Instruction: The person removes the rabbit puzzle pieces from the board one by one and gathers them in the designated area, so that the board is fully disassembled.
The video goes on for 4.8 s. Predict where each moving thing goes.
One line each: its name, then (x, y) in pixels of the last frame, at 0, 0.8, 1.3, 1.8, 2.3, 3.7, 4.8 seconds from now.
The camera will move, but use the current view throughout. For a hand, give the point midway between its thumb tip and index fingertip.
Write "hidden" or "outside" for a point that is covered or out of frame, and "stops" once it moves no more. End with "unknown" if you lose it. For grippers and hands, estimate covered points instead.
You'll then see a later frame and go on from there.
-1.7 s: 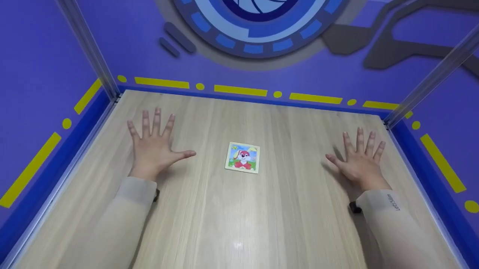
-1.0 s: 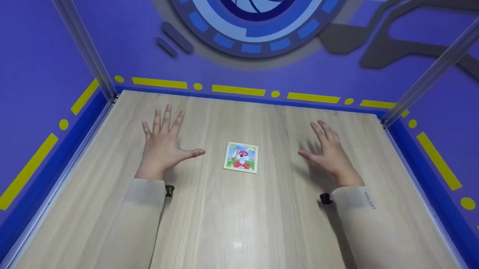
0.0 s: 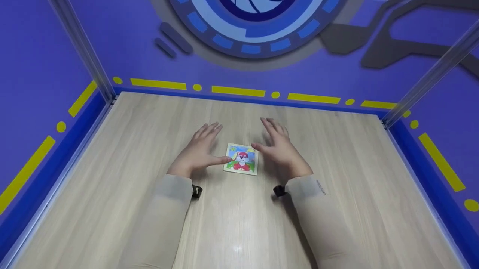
blue and green corner puzzle piece: (234, 150) (234, 150) (234, 150) (234, 150) (234, 150) (236, 152) (245, 142)
left hand: (229, 145) (236, 158) (235, 164) (236, 163) unknown
right hand: (259, 133) (241, 152) (240, 160) (239, 158) (238, 160) (240, 155) (251, 145)

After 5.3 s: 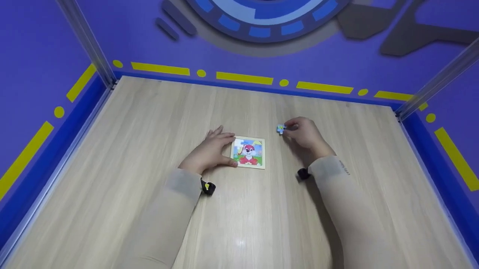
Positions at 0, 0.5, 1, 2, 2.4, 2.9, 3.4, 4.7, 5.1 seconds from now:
blue and red edge puzzle piece: (249, 144) (249, 144) (249, 144) (248, 144) (249, 145) (249, 143) (248, 142) (261, 136) (286, 132)
right hand: (287, 132) (287, 130) (264, 130) (247, 148) (246, 149) (246, 149) (248, 146) (262, 138) (288, 134)

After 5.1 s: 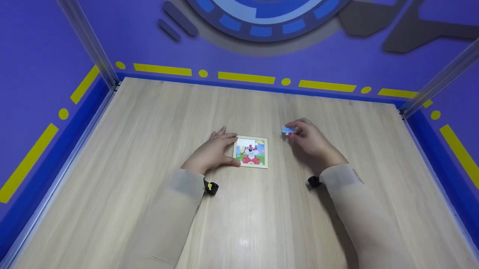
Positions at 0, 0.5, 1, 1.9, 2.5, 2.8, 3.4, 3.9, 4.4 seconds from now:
blue and red edge puzzle piece: (288, 131) (303, 129) stops
right hand: (290, 134) (306, 132) (307, 133) (277, 130) (260, 147) (259, 151) (260, 151) (259, 148) (259, 146)

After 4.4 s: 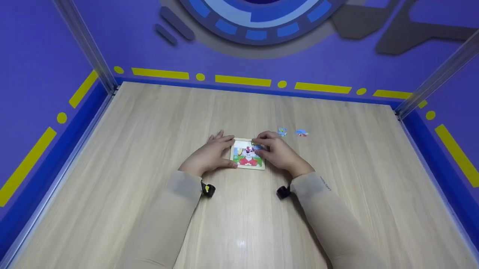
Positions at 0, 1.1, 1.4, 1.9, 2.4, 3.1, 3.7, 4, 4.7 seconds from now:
yellow and blue corner puzzle piece: (257, 146) (288, 127) (306, 125) (319, 132) (320, 135) stops
right hand: (256, 148) (289, 129) (307, 128) (323, 133) (322, 137) (309, 128) (269, 126) (255, 132) (246, 149)

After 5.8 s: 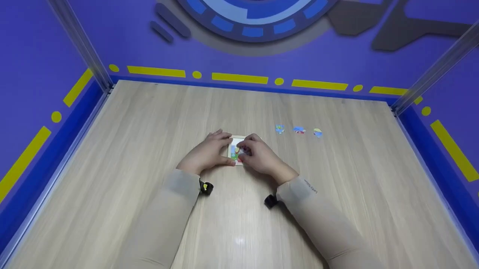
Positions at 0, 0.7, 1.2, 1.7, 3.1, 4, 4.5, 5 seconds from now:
blue puzzle piece with yellow tab: (236, 149) (235, 149) (236, 149) (235, 148) (275, 140) (281, 146) stops
right hand: (241, 154) (242, 153) (241, 152) (241, 152) (279, 143) (285, 148) (284, 147) (272, 145)

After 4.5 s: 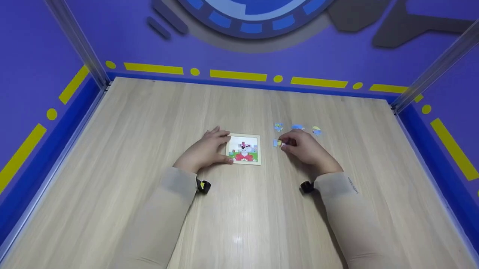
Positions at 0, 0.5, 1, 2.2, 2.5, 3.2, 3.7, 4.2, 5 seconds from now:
rabbit face puzzle piece: (244, 148) (244, 148) (244, 148) (243, 146) (243, 146) (243, 147) (243, 147) (260, 144) (290, 141)
right hand: (283, 146) (271, 144) (248, 147) (246, 151) (245, 150) (246, 149) (246, 148) (262, 146) (293, 142)

